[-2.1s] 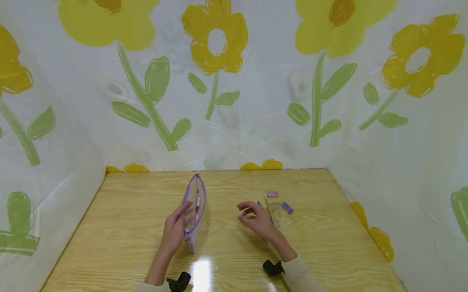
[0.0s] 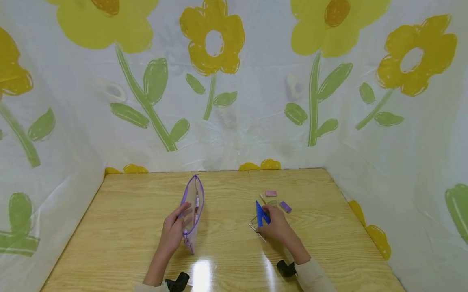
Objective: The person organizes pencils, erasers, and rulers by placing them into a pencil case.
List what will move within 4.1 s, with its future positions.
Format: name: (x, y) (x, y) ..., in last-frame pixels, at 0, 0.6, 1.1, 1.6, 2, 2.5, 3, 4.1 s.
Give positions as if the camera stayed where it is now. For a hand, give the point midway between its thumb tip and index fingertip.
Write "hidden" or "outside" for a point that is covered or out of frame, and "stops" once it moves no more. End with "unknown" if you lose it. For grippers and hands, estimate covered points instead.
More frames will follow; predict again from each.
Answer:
blue triangle ruler: (261, 216) (257, 217) (257, 223) (256, 223) (256, 227) (255, 224) (254, 222) (233, 220)
right hand: (258, 220) (255, 221) (255, 223) (254, 225) (254, 224) (255, 215) (254, 213) (239, 210)

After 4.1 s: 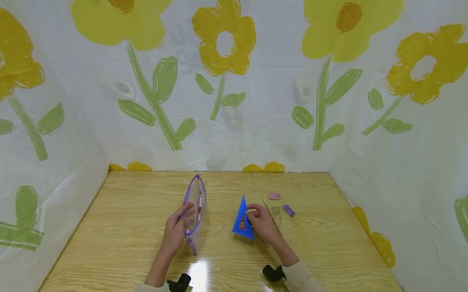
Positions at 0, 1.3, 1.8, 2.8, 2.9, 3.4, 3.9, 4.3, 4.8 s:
blue triangle ruler: (244, 222) (211, 198) (210, 198) (205, 205) (204, 207) (203, 207) (202, 216) stops
right hand: (244, 212) (210, 186) (207, 188) (202, 197) (202, 198) (201, 200) (199, 201) (207, 198) (233, 206)

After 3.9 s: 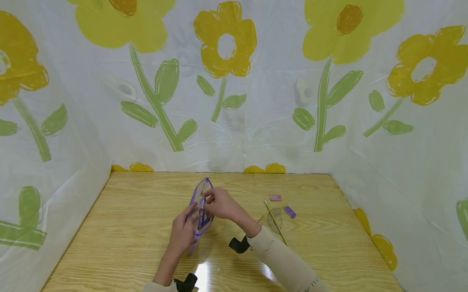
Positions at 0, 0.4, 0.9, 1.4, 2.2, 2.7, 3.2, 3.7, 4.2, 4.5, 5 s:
yellow pencil: (276, 223) (276, 223) (276, 223) (276, 223) (276, 223) (284, 222) (282, 224) (279, 227) (284, 226) (285, 224) (281, 219)
right hand: (200, 202) (208, 199) (234, 207) (251, 214) unknown

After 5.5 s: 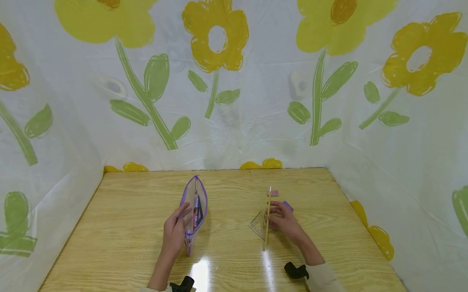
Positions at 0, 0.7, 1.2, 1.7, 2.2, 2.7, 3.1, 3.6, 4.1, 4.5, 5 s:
yellow pencil: (268, 218) (254, 217) (246, 217) (240, 214) (233, 212) (229, 206) (222, 199) (217, 186) (205, 190) (199, 199) (198, 201)
right hand: (267, 211) (253, 210) (245, 209) (238, 206) (231, 203) (227, 199) (223, 189) (216, 182) (205, 186) (198, 196) (196, 196)

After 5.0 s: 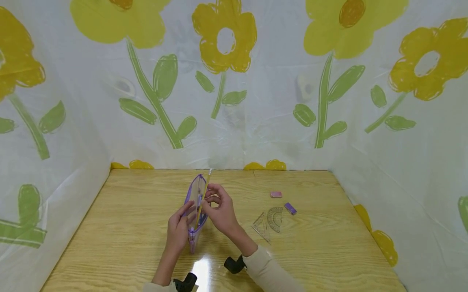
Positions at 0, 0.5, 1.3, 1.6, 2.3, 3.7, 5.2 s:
yellow pencil: (203, 200) (199, 204) (195, 203) (194, 210) (194, 212) hidden hidden
clear triangle ruler: (261, 225) (261, 225) (261, 225) (261, 225) hidden (262, 226) (250, 226)
right hand: (201, 195) (199, 196) (194, 200) (197, 201) (223, 208) (262, 219) (249, 231)

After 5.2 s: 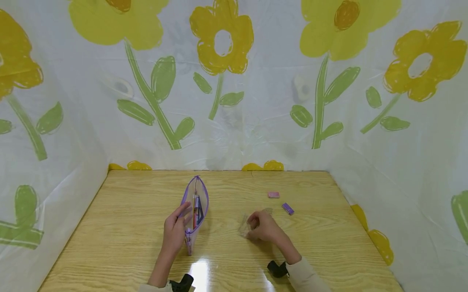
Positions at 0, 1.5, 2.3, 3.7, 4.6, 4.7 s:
clear triangle ruler: (247, 226) (219, 195) (202, 201) hidden hidden hidden
right hand: (246, 231) (218, 191) (202, 196) (235, 204) (265, 208) (266, 210)

